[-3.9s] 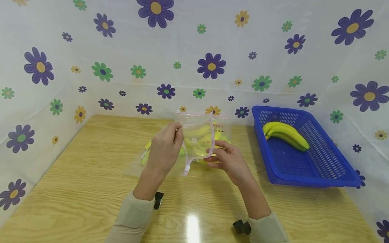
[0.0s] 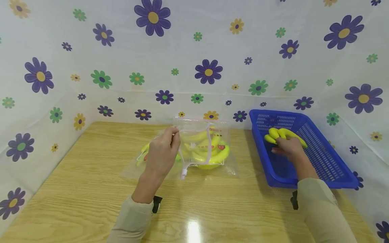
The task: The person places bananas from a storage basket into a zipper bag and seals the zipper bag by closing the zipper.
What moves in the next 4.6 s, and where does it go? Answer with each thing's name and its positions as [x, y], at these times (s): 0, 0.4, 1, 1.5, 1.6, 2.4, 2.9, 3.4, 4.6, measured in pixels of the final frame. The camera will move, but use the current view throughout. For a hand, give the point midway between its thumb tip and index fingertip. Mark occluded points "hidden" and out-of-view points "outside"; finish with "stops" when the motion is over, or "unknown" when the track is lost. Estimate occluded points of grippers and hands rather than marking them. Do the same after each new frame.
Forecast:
bunch of yellow bananas: [286, 136] [282, 136] [280, 127] [268, 123] [265, 122] [229, 149] [228, 160] [212, 156] [198, 158]
right hand: [269, 138] [269, 138] [276, 128] [267, 125] [264, 125] [242, 146] [242, 150] [225, 151] [208, 153]

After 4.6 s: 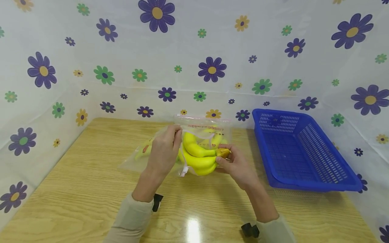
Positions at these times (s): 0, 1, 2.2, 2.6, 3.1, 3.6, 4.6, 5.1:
bunch of yellow bananas: [199, 157] [197, 156] [194, 155] [192, 156] [189, 158] [185, 153] [160, 134] [160, 136]
clear zipper bag with pink print: [169, 153] [169, 152] [171, 153] [171, 153] [169, 153] [171, 153] [159, 135] [158, 138]
left hand: [177, 131] [176, 132] [180, 134] [180, 134] [179, 133] [172, 128] [133, 98] [137, 100]
right hand: [210, 151] [208, 150] [208, 146] [206, 148] [201, 152] [201, 145] [181, 105] [176, 107]

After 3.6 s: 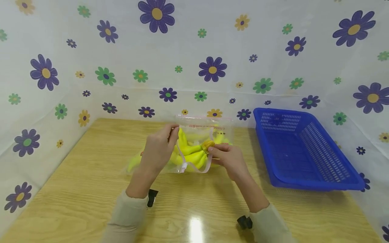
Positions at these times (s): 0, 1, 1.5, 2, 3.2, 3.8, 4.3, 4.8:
bunch of yellow bananas: [186, 153] [161, 134] [161, 136] [167, 135] [170, 141] [174, 143] [170, 143] [170, 147]
clear zipper bag with pink print: [173, 153] [160, 135] [159, 138] [163, 141] [166, 146] [172, 146] [168, 149] [168, 149]
left hand: [173, 128] [134, 99] [138, 101] [149, 108] [149, 131] [152, 148] [141, 137] [147, 136]
right hand: [202, 145] [182, 105] [177, 107] [176, 107] [188, 113] [185, 139] [183, 129] [185, 128]

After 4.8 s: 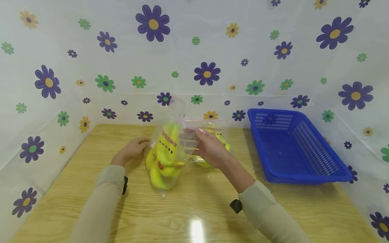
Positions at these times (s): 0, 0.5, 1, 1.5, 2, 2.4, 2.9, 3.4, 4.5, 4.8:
bunch of yellow bananas: [168, 148] [172, 156] [178, 161] [185, 163] [189, 163] [195, 160] [204, 166] [203, 163] [207, 165] [206, 166]
clear zipper bag with pink print: [167, 150] [172, 153] [178, 156] [183, 155] [187, 156] [193, 153] [203, 157] [201, 156] [201, 158] [197, 158]
left hand: [146, 139] [146, 144] [146, 150] [150, 145] [156, 138] [157, 136] [166, 133] [162, 127] [191, 128] [216, 141]
right hand: [182, 130] [188, 126] [195, 122] [205, 116] [208, 128] [221, 137] [230, 131] [234, 128] [231, 132] [225, 138]

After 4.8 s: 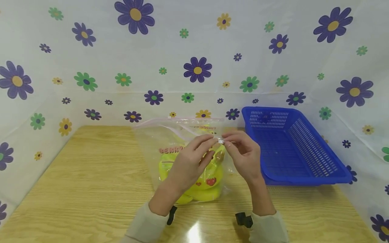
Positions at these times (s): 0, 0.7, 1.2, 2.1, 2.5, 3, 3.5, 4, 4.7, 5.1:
bunch of yellow bananas: [198, 171] [197, 172] [197, 173] [195, 174] [195, 173] [195, 173] [196, 174] [197, 176] [199, 178] [201, 179]
clear zipper bag with pink print: [187, 163] [186, 164] [186, 164] [184, 166] [186, 166] [187, 166] [192, 166] [195, 167] [197, 170] [199, 169]
left hand: [207, 144] [204, 143] [200, 140] [197, 140] [196, 139] [192, 138] [190, 137] [189, 137] [187, 137] [184, 136]
right hand: [217, 140] [209, 142] [210, 141] [206, 141] [210, 139] [208, 139] [209, 140] [207, 140] [202, 143] [205, 141]

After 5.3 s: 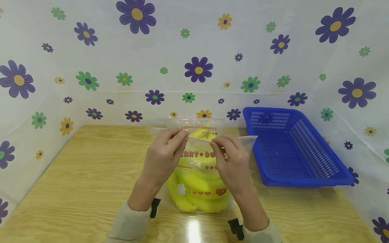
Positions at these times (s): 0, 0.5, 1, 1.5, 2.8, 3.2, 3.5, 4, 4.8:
bunch of yellow bananas: [201, 180] [202, 179] [203, 174] [203, 174] [205, 170] [192, 153] [185, 153] [178, 155] [156, 148]
clear zipper bag with pink print: [199, 170] [201, 170] [201, 166] [202, 165] [204, 164] [188, 144] [181, 142] [176, 141] [157, 138]
left hand: [183, 135] [175, 132] [167, 128] [159, 126] [183, 156] [164, 144] [155, 141] [146, 134] [122, 137]
right hand: [205, 141] [209, 139] [210, 138] [212, 138] [217, 134] [224, 127] [205, 141] [188, 151] [166, 153]

